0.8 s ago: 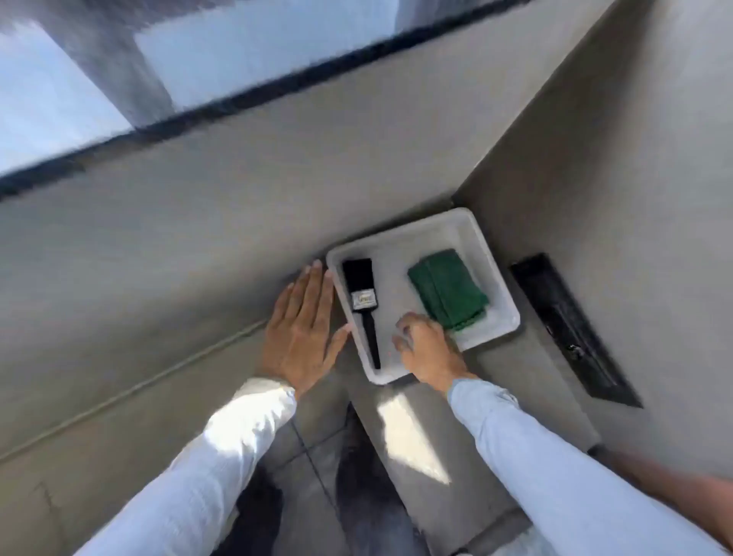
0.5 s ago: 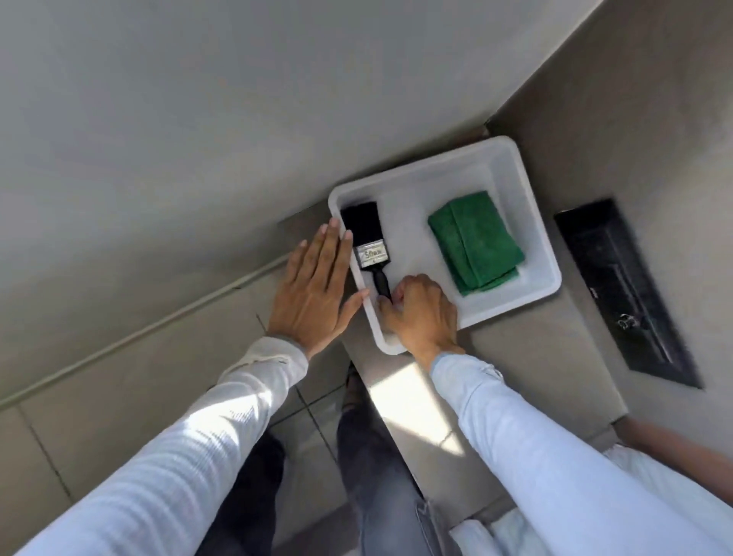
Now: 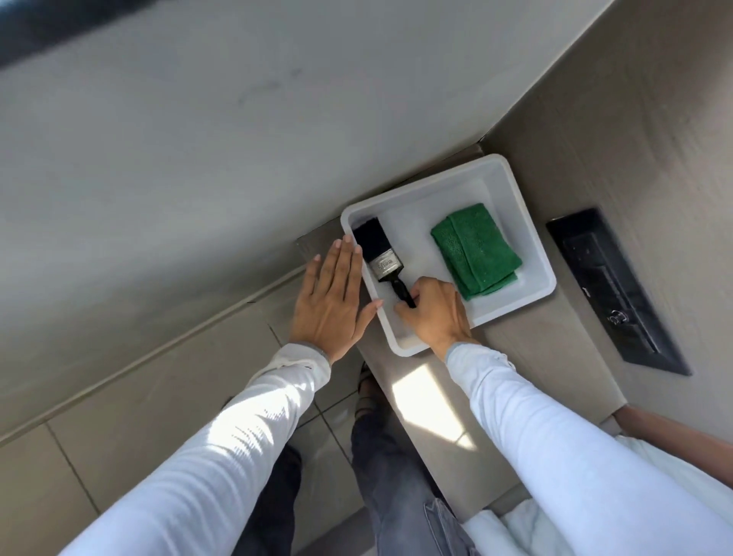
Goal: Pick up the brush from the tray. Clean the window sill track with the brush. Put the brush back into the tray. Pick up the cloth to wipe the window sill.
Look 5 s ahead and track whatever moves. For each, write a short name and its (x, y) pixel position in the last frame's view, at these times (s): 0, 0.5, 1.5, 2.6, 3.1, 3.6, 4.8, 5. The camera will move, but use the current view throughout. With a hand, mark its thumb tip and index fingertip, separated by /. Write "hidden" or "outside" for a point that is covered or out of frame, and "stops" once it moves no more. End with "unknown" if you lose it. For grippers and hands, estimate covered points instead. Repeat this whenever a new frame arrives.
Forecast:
black paint brush: (386, 266) hidden hidden hidden (534, 339) (385, 262) (378, 275) (378, 275)
green cloth: (475, 250) (475, 250) (475, 250) (475, 250) (475, 250) (475, 250) (106, 90) hidden
left hand: (375, 291)/(348, 245) (301, 415)/(77, 110) unknown
right hand: (399, 302)/(413, 303) (720, 199)/(709, 220) unknown

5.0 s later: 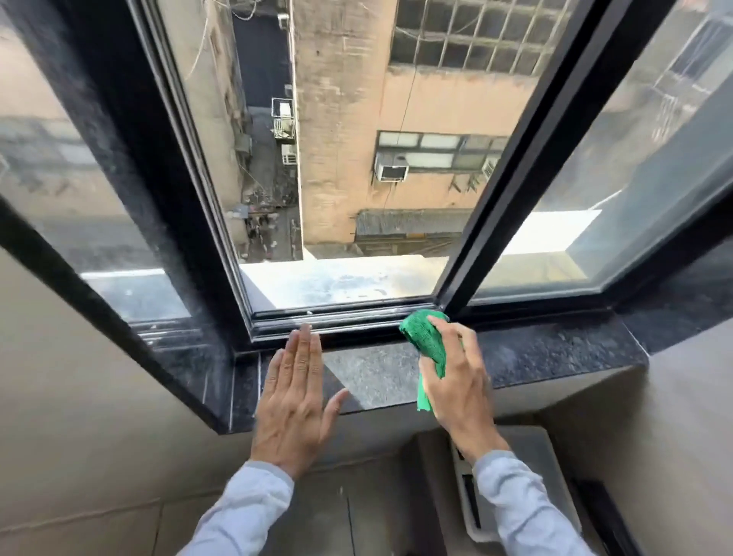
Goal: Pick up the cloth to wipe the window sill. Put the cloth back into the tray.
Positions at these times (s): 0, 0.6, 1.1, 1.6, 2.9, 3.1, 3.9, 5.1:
green cloth: (427, 346) (347, 305) (413, 308) (350, 309) (502, 352) (408, 370) (399, 368) (527, 480)
left hand: (343, 381)/(308, 336) (308, 370)/(285, 331) (309, 369)/(285, 330) (311, 368)/(287, 329) (346, 363)/(329, 330) (343, 365)/(328, 332) (343, 367)/(331, 334) (512, 463)/(510, 446)
right hand: (427, 362)/(432, 320) (331, 315)/(326, 292) (404, 306)/(398, 286) (329, 317)/(324, 297) (489, 350)/(494, 340) (399, 380)/(393, 357) (395, 389)/(390, 358) (564, 485)/(554, 499)

